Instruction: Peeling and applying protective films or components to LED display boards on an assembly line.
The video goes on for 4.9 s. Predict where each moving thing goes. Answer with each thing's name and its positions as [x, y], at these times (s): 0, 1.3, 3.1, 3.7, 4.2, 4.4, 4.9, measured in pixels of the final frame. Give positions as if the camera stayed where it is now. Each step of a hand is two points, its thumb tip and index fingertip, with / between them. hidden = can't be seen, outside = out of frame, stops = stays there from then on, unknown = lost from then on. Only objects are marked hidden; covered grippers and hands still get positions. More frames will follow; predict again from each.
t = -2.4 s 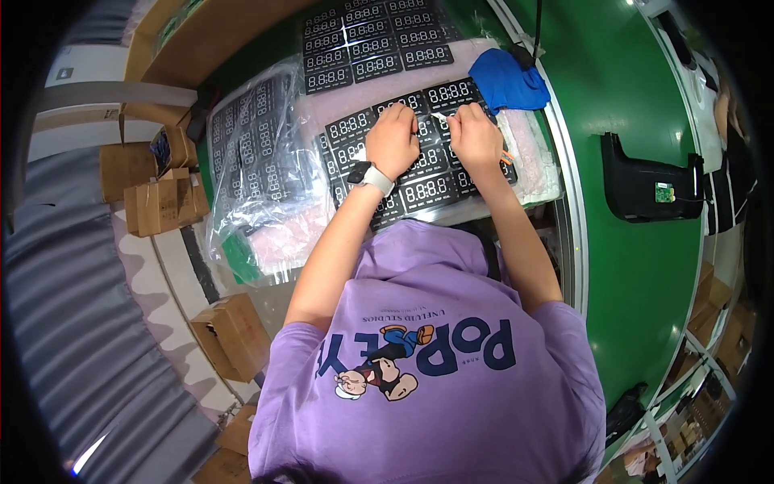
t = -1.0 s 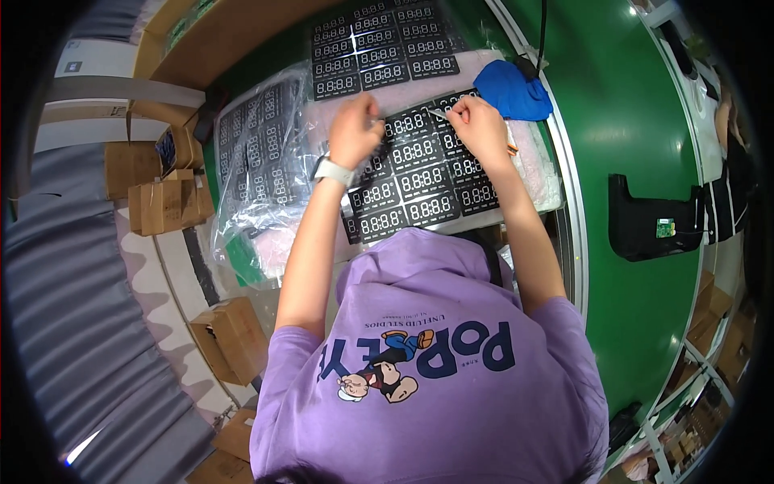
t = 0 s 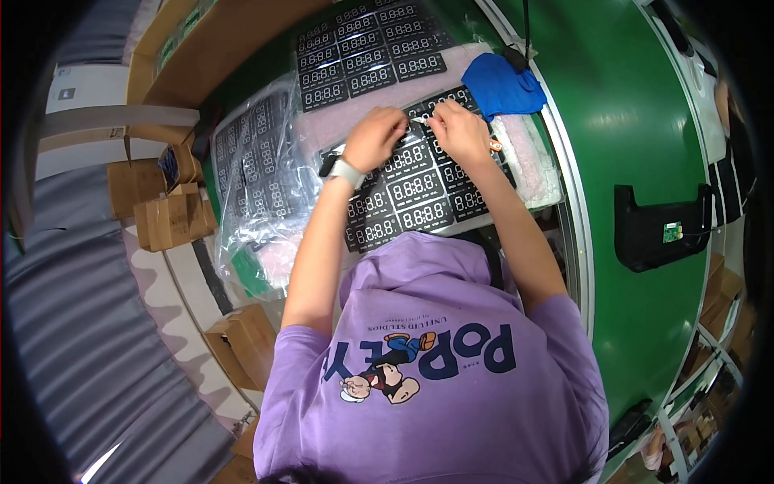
orange craft knife: [426, 122] [457, 111] [460, 120] [459, 119] [457, 121] [458, 114] [466, 144]
clear protective film: hidden hidden hidden [438, 115] [362, 165] [347, 171] hidden
left hand: [405, 127]/[402, 125] [441, 118]/[430, 116] [442, 119]/[441, 114] [438, 121]/[442, 112] [369, 144]/[365, 146] [350, 135]/[336, 146] [439, 148]/[436, 145]
right hand: [429, 118]/[439, 118] [463, 111]/[470, 112] [461, 117]/[463, 115] [463, 121]/[454, 107] [463, 118]/[454, 108] [465, 115]/[464, 111] [471, 144]/[480, 148]

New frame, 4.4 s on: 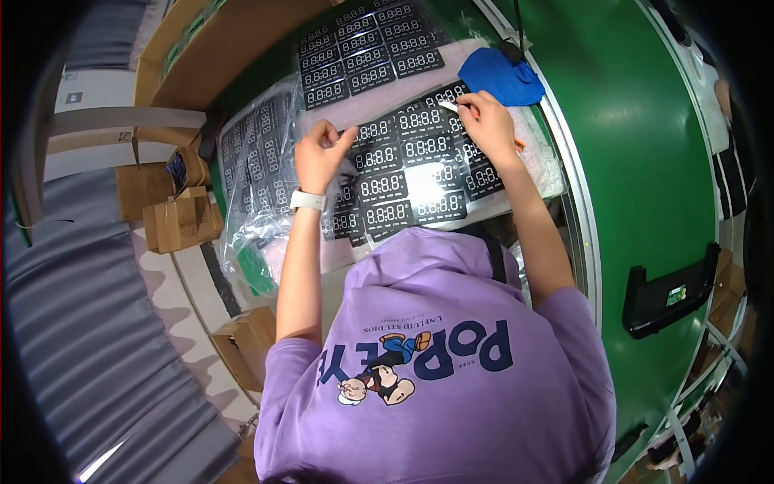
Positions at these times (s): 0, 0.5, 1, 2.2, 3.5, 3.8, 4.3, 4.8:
orange craft knife: [455, 108] [464, 137] [459, 146] [474, 167] [470, 147] [490, 182] [482, 183] [481, 182]
left hand: [348, 132]/[336, 143] [437, 142]/[434, 138] [446, 143]/[443, 136] [439, 174]/[440, 168] [377, 168]/[360, 183] [449, 177]/[442, 168] [458, 184]/[452, 175] [455, 184]/[452, 181]
right hand: [462, 108]/[460, 104] [469, 137]/[478, 140] [465, 146]/[467, 142] [473, 166]/[482, 170] [474, 149]/[476, 134] [478, 173]/[489, 173] [471, 175]/[482, 179] [473, 173]/[484, 178]

